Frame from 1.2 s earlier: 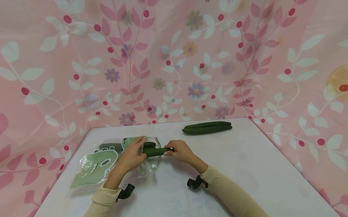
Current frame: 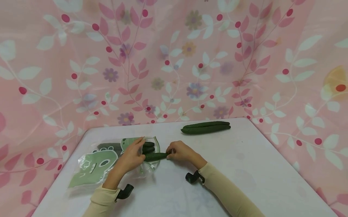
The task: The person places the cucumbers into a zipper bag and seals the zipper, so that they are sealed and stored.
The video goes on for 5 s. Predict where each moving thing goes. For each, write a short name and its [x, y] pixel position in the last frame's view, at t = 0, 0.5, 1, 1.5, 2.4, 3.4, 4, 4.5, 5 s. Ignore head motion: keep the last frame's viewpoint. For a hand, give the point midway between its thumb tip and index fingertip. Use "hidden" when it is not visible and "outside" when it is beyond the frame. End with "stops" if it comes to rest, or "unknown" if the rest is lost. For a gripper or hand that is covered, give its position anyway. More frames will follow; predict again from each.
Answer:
right hand: [165, 157] [166, 157] [160, 154] [153, 155] [151, 159] [176, 140] [216, 128] [222, 130] [223, 134]

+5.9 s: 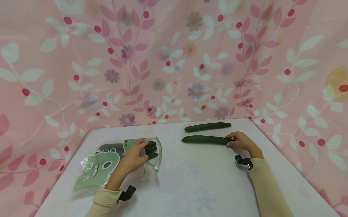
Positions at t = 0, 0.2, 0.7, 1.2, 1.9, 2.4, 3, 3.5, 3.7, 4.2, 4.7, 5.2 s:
green cucumber: [208, 140] [206, 139] [202, 139] [192, 137] [174, 146] [162, 150] [151, 153] [150, 156] [150, 156] [151, 157] [151, 161] [151, 162]
right hand: [226, 142] [225, 141] [220, 139] [210, 138] [190, 145] [177, 149] [163, 153] [156, 156] [153, 156] [148, 159] [160, 160] [154, 159]

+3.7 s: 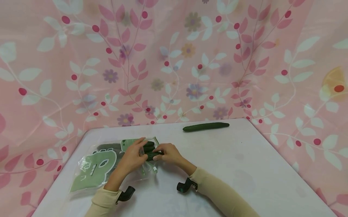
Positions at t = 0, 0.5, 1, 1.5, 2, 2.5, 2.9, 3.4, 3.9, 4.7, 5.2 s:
right hand: [151, 156] [147, 159] [158, 160] [153, 159] [150, 161] [173, 139] [200, 121] [220, 124] [222, 129] [221, 135] [221, 135]

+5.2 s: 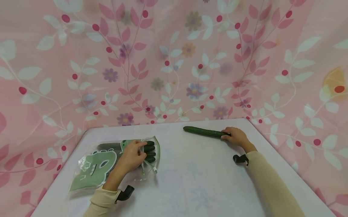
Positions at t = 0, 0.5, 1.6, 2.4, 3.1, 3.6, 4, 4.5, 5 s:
green cucumber: [206, 133] [201, 130] [174, 143] [160, 150] [150, 153] [149, 157] [150, 159] [150, 161] [150, 164]
right hand: [221, 135] [216, 134] [193, 143] [177, 148] [164, 153] [156, 156] [156, 160] [156, 163] [156, 164]

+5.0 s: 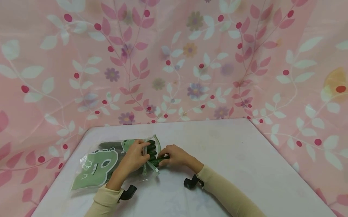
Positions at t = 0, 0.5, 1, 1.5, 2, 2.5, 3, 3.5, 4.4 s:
green cucumber: [152, 163] [152, 163] [140, 168] [138, 170] hidden hidden hidden hidden hidden
left hand: [148, 150] [148, 151] [148, 150] [148, 150] [148, 147] [152, 153] [155, 160] [156, 164] [155, 167]
right hand: [157, 163] [161, 160] [148, 163] [148, 164] [160, 150] [157, 137] [154, 139] [155, 139] [162, 149]

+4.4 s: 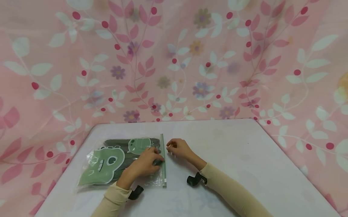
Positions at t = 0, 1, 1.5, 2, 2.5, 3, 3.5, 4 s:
left hand: [160, 165] [160, 183] stops
right hand: [166, 148] [169, 179] [165, 185] [163, 185] [163, 183] [162, 175] [162, 169] [162, 163]

